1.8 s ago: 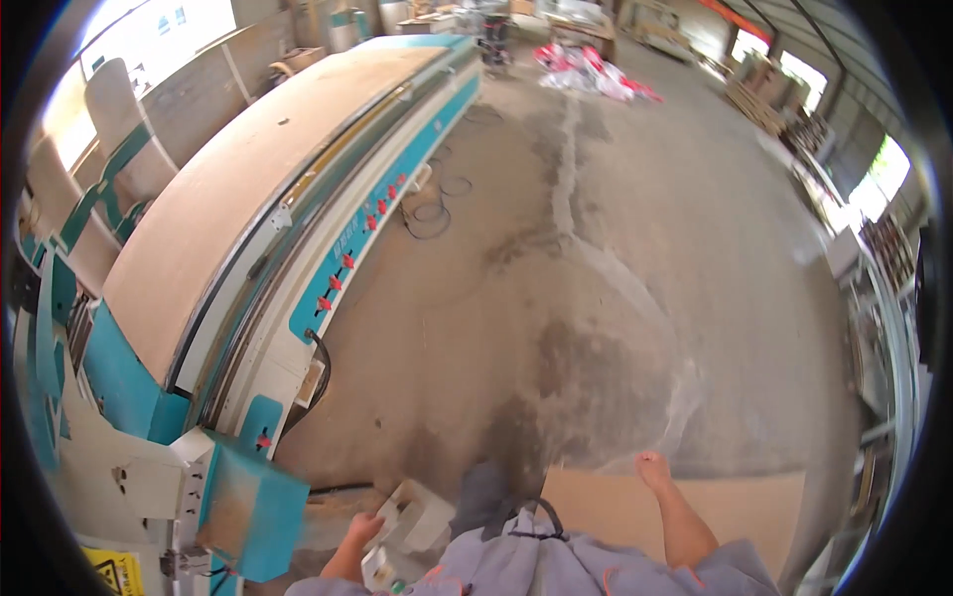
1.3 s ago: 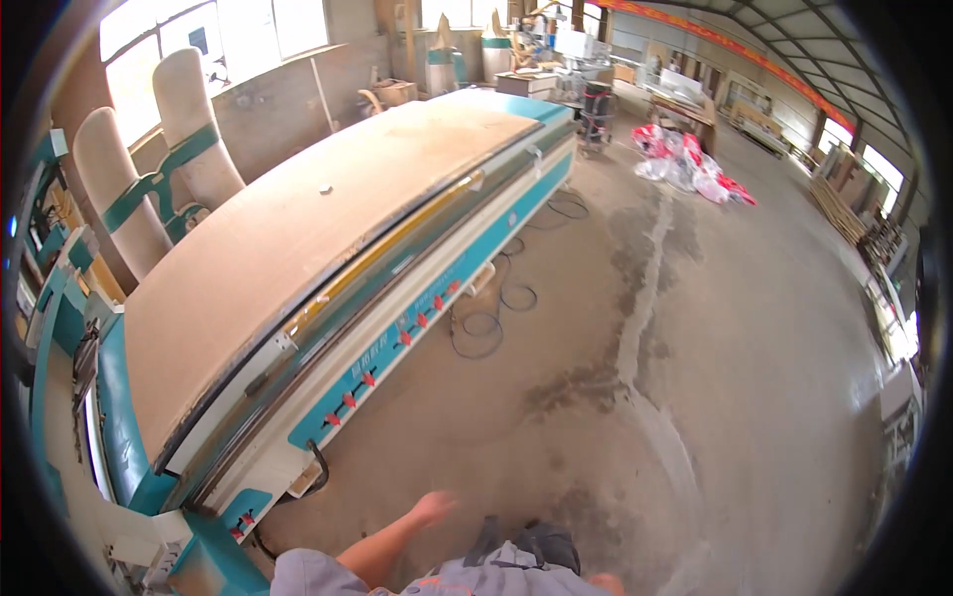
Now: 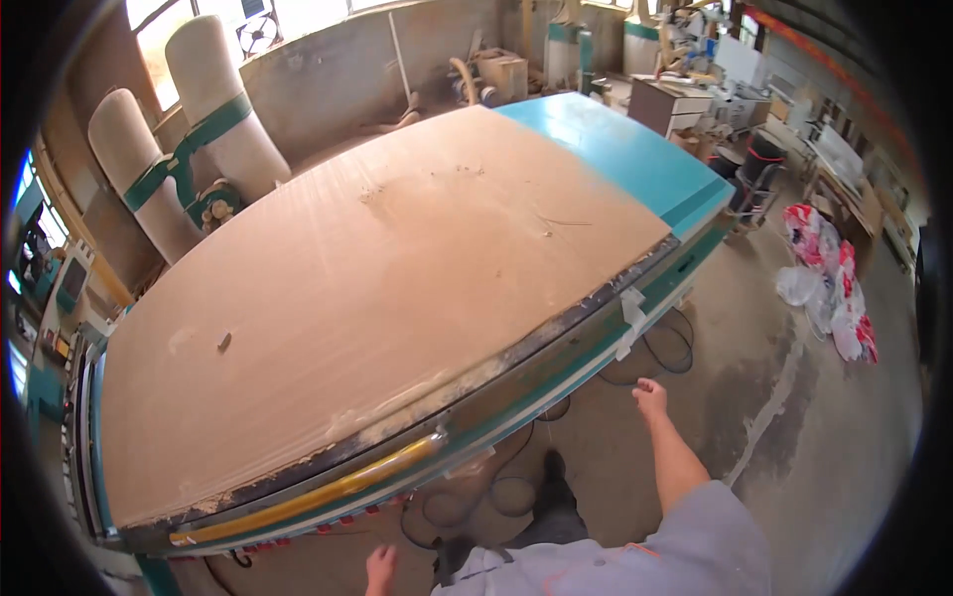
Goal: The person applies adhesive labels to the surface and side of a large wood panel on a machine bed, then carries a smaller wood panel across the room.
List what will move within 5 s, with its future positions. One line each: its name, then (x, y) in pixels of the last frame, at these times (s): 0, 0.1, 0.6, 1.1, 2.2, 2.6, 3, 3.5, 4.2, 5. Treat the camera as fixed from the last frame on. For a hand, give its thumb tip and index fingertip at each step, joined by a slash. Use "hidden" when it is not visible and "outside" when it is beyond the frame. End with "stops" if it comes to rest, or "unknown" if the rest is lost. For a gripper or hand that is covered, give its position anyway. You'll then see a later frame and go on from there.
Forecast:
white label backing strip: (631, 320) (613, 325) (567, 490) outside hidden hidden hidden hidden hidden hidden
left hand: (390, 557)/(389, 557) outside (505, 548)/(487, 543) outside unknown
right hand: (620, 393)/(622, 384) (613, 353)/(617, 342) (539, 365)/(536, 366) outside unknown

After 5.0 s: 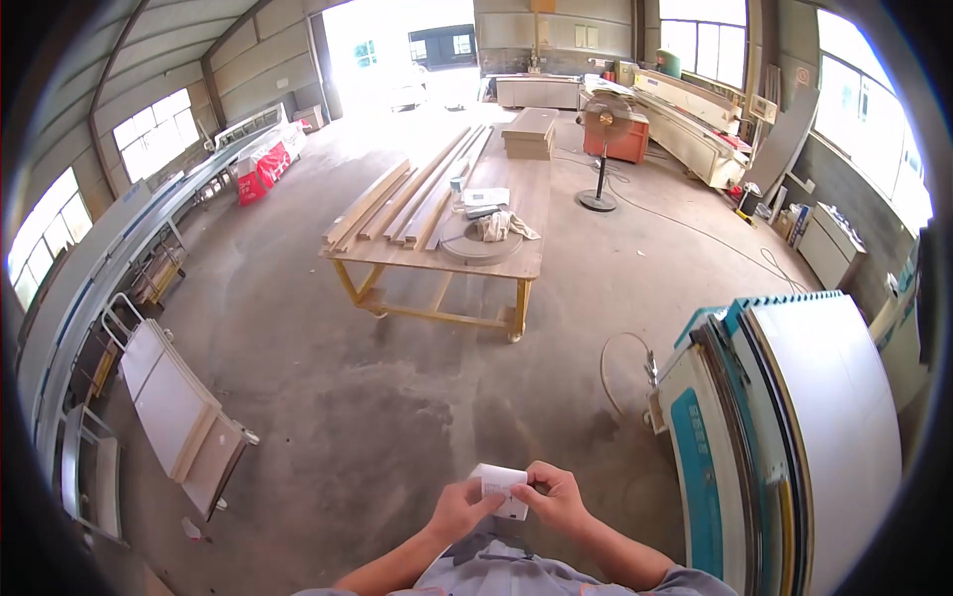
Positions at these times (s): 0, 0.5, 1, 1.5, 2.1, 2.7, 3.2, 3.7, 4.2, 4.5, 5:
white label backing strip: (500, 489) (619, 269) (651, 187) (727, 195) (791, 213) (834, 257) (867, 271) (879, 284) (889, 285) (893, 290) (897, 306)
left hand: (499, 498)/(502, 493) (618, 274)/(612, 281) (651, 185)/(653, 190) (719, 196)/(719, 200) (764, 208)/(760, 209) (832, 233)/(832, 234) (875, 252)/(875, 253) (900, 277)/(901, 279) (886, 280)/(889, 286) (890, 287)/(890, 287) (892, 307)/(892, 309)
right hand: (517, 488)/(528, 493) (636, 269)/(638, 274) (670, 187)/(670, 188) (732, 194)/(731, 196) (799, 216)/(798, 219) (836, 258)/(835, 260) (869, 271)/(868, 272) (879, 282)/(878, 283) (888, 283)/(887, 284) (890, 285)/(890, 286) (894, 304)/(896, 305)

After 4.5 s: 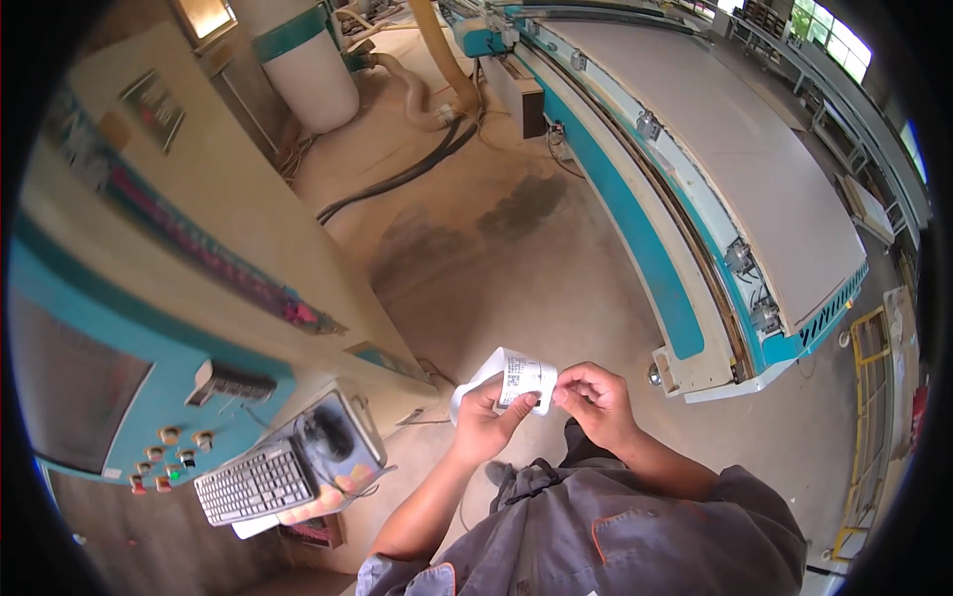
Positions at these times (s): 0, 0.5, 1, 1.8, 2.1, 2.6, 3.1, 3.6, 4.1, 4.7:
white label backing strip: (503, 375) (604, 251) (648, 174) (632, 149) (647, 153) (647, 156) (651, 156) stops
white printed adhesive label: hidden hidden (675, 175) (684, 133) (696, 128) (697, 134) stops
left hand: (531, 396)/(538, 389) (635, 264)/(638, 261) (653, 186)/(651, 186) (636, 154)/(625, 155) (649, 157)/(640, 155) (647, 157)/(643, 159) (656, 160)/(649, 159) (659, 162)/(654, 163) stops
right hand: (558, 391)/(558, 386) (652, 252)/(647, 235) (684, 176)/(682, 175) (691, 135)/(692, 135) (704, 130)/(704, 129) (706, 139)/(705, 136) stops

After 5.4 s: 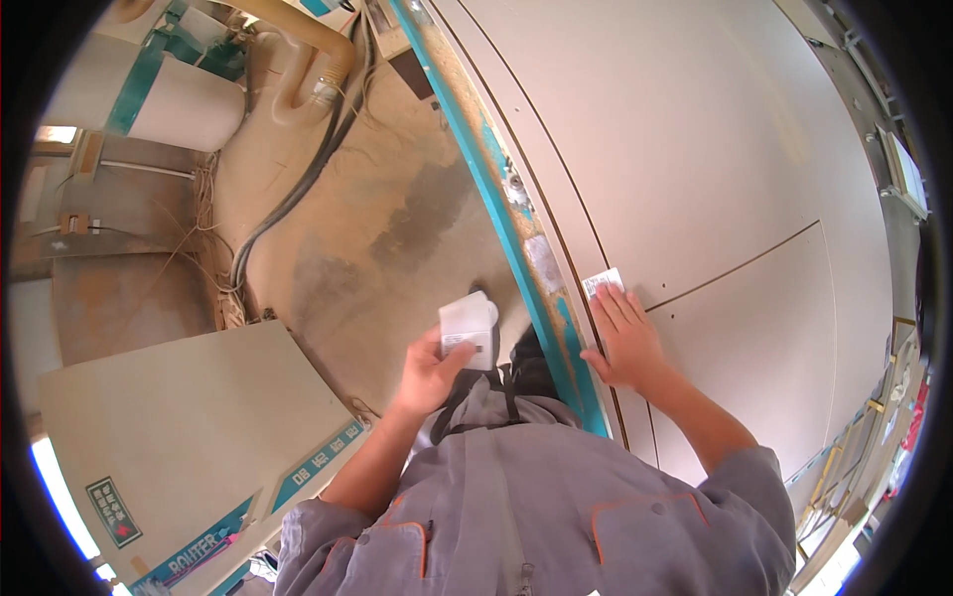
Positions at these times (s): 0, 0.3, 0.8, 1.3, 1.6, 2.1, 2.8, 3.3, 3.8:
white label backing strip: (468, 329) (497, 313) (492, 318) (499, 317) (470, 336) (485, 327) (562, 324) (571, 338) (509, 305)
white printed adhesive label: hidden hidden hidden (566, 227) (699, 170) (698, 219) (703, 228) stops
left hand: (466, 346)/(471, 331) (497, 332)/(506, 311) (503, 337)/(514, 340) (496, 351)/(502, 350) (454, 360)/(458, 354) (473, 353)/(476, 352) (554, 336)/(563, 331) (560, 295)/(557, 307) (500, 281)/(501, 287)
right hand: (587, 351)/(597, 303) (525, 356)/(526, 341) (520, 341)/(510, 317) (578, 227)/(574, 225) (711, 182)/(709, 178) (683, 252)/(693, 230) (586, 348)/(589, 326) (597, 381)/(600, 375) (751, 407)/(748, 404)

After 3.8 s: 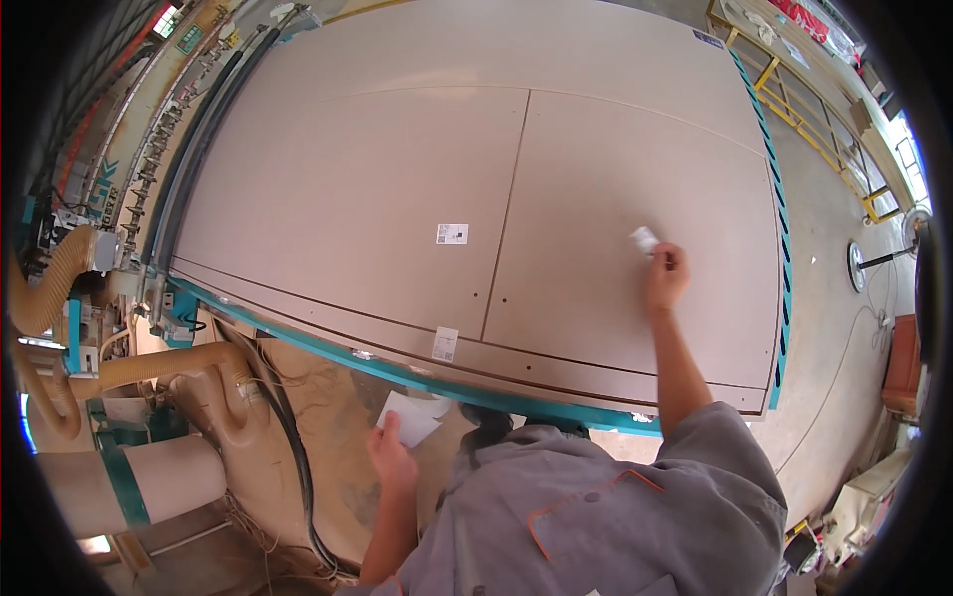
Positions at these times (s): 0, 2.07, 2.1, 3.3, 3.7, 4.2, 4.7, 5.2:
white label backing strip: (411, 417) (521, 486) (527, 475) (456, 407) (459, 396) (443, 391) (408, 334) (591, 414)
white printed adhesive label: (445, 344) (445, 344) (445, 344) (445, 344) (446, 344) (433, 349) (487, 382) (670, 462)
white printed adhesive label: (645, 240) (608, 293) stops
long narrow wood panel: (421, 338) (421, 338) (421, 338) (425, 343) (430, 329) (420, 330) (448, 356) (569, 419)
left hand: (387, 413)/(397, 413) (524, 465)/(523, 478) (538, 451)/(535, 463) (464, 396)/(463, 400) (475, 391)/(472, 392) (456, 389)/(463, 392) (376, 338)/(390, 325) (566, 437)/(568, 406)
right hand: (659, 247)/(656, 249) (755, 382)/(754, 380) (757, 382)/(754, 382) (696, 399)/(696, 380) (697, 398)/(695, 374) (719, 409)/(718, 384) (768, 456)/(772, 420) (786, 492)/(791, 475)

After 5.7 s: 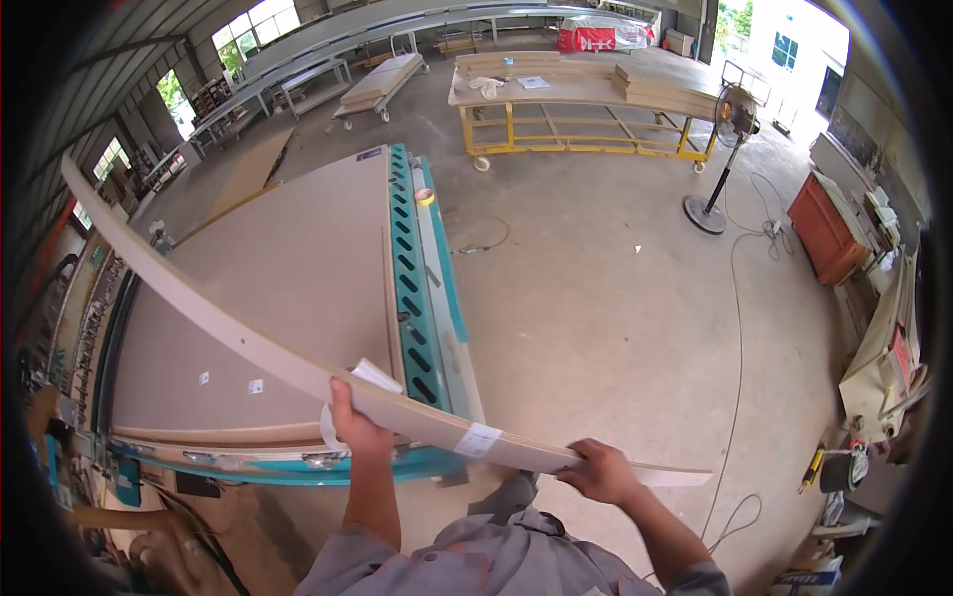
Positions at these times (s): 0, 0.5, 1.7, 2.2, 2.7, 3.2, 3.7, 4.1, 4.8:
white label backing strip: (366, 381) (446, 303) (387, 221) (392, 239) (391, 236) (389, 238) (387, 226) (389, 219) (387, 210)
white printed adhesive label: (478, 440) (586, 327) (493, 237) (495, 221) (493, 215) (495, 216) (495, 213) stops
long narrow wood panel: (390, 411) (452, 309) (395, 353) (427, 371) (427, 369) (425, 371) (412, 358) (411, 353) (403, 350)
thin metal blade: (433, 277) (433, 277) (433, 277) (435, 291) (438, 289) (434, 273) (454, 184) (462, 176) (468, 171)
left hand: (327, 382)/(346, 363) (423, 247)/(436, 249) (341, 218)/(341, 236) (349, 237)/(353, 252) (350, 233)/(355, 250) (347, 235)/(350, 258) (345, 226)/(348, 242) (347, 215)/(347, 233) (346, 203)/(346, 221)
right hand: (562, 472)/(571, 453) (594, 339)/(589, 335) (450, 241)/(440, 242) (442, 278)/(434, 285) (440, 280)/(436, 284) (440, 264)/(437, 266) (451, 188)/(447, 183) (459, 182)/(453, 175) (463, 178)/(460, 171)

